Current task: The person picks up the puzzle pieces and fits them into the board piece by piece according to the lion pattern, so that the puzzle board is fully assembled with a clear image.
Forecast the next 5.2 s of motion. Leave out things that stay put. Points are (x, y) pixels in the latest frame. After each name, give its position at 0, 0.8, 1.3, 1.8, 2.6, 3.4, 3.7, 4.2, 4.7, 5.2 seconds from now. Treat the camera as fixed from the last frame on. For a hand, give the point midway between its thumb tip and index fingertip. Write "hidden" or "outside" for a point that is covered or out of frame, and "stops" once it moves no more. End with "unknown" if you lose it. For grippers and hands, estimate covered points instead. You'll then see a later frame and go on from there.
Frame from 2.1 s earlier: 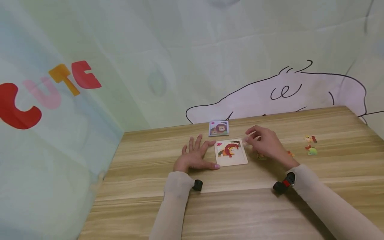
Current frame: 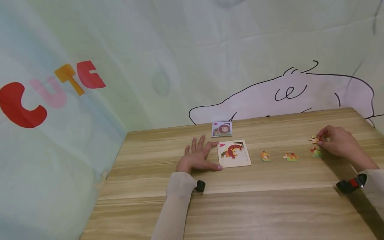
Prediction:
yellow and red lion-face puzzle piece: (314, 139) (308, 134) (290, 134) (271, 135) (252, 141) (241, 149) (238, 151) stops
right hand: (311, 139) (301, 132) (284, 132) (264, 134) (246, 139) (235, 146) (233, 148) stops

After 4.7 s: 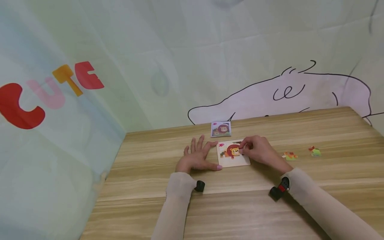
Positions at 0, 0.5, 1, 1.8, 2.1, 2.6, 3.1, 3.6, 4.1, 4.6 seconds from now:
orange lion-cub puzzle piece: (264, 155) (264, 155) (264, 155) (264, 155) (264, 155) (263, 154) (253, 145) (240, 143) (229, 147) (224, 155)
right hand: (233, 149) (233, 149) (233, 145) (254, 147) (253, 153) (254, 151) (245, 139) (232, 138) (221, 143) (215, 152)

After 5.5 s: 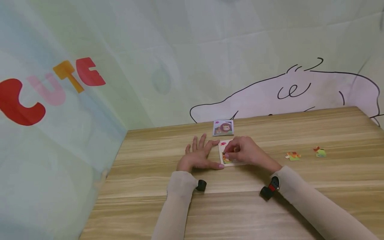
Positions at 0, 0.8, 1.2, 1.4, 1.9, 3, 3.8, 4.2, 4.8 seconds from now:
orange and green puzzle piece: (293, 156) (293, 156) (293, 156) (293, 156) (293, 156) (293, 156) (292, 157) (280, 149) (254, 148)
right hand: (217, 155) (218, 154) (218, 157) (218, 157) (226, 149) (276, 148) (283, 155) (271, 147) (246, 146)

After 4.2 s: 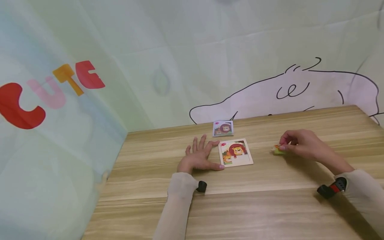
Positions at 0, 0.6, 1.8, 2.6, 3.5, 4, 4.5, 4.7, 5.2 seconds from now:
orange and green puzzle piece: (280, 149) (254, 148) (237, 158) stops
right hand: (271, 147) (246, 146) (229, 156) (229, 156) (254, 137) (278, 138) (297, 140) (304, 144) (307, 151)

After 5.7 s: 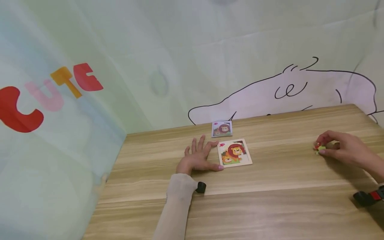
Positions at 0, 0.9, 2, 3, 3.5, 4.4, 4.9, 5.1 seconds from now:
green puzzle piece with red tip: (320, 149) (317, 140) (303, 140) (282, 143) (271, 146) (261, 146) (254, 150) (251, 151)
right hand: (308, 148) (305, 136) (292, 137) (272, 140) (261, 142) (252, 144) (244, 146) (242, 148)

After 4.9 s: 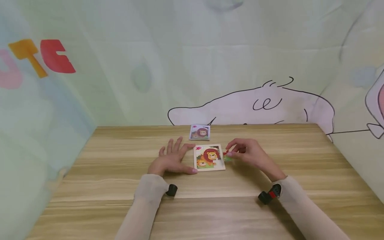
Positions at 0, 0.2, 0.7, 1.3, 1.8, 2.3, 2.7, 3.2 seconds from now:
green puzzle piece with red tip: (227, 157) (225, 157) (220, 161) stops
right hand: (220, 151) (217, 153) (212, 157) (210, 158) stops

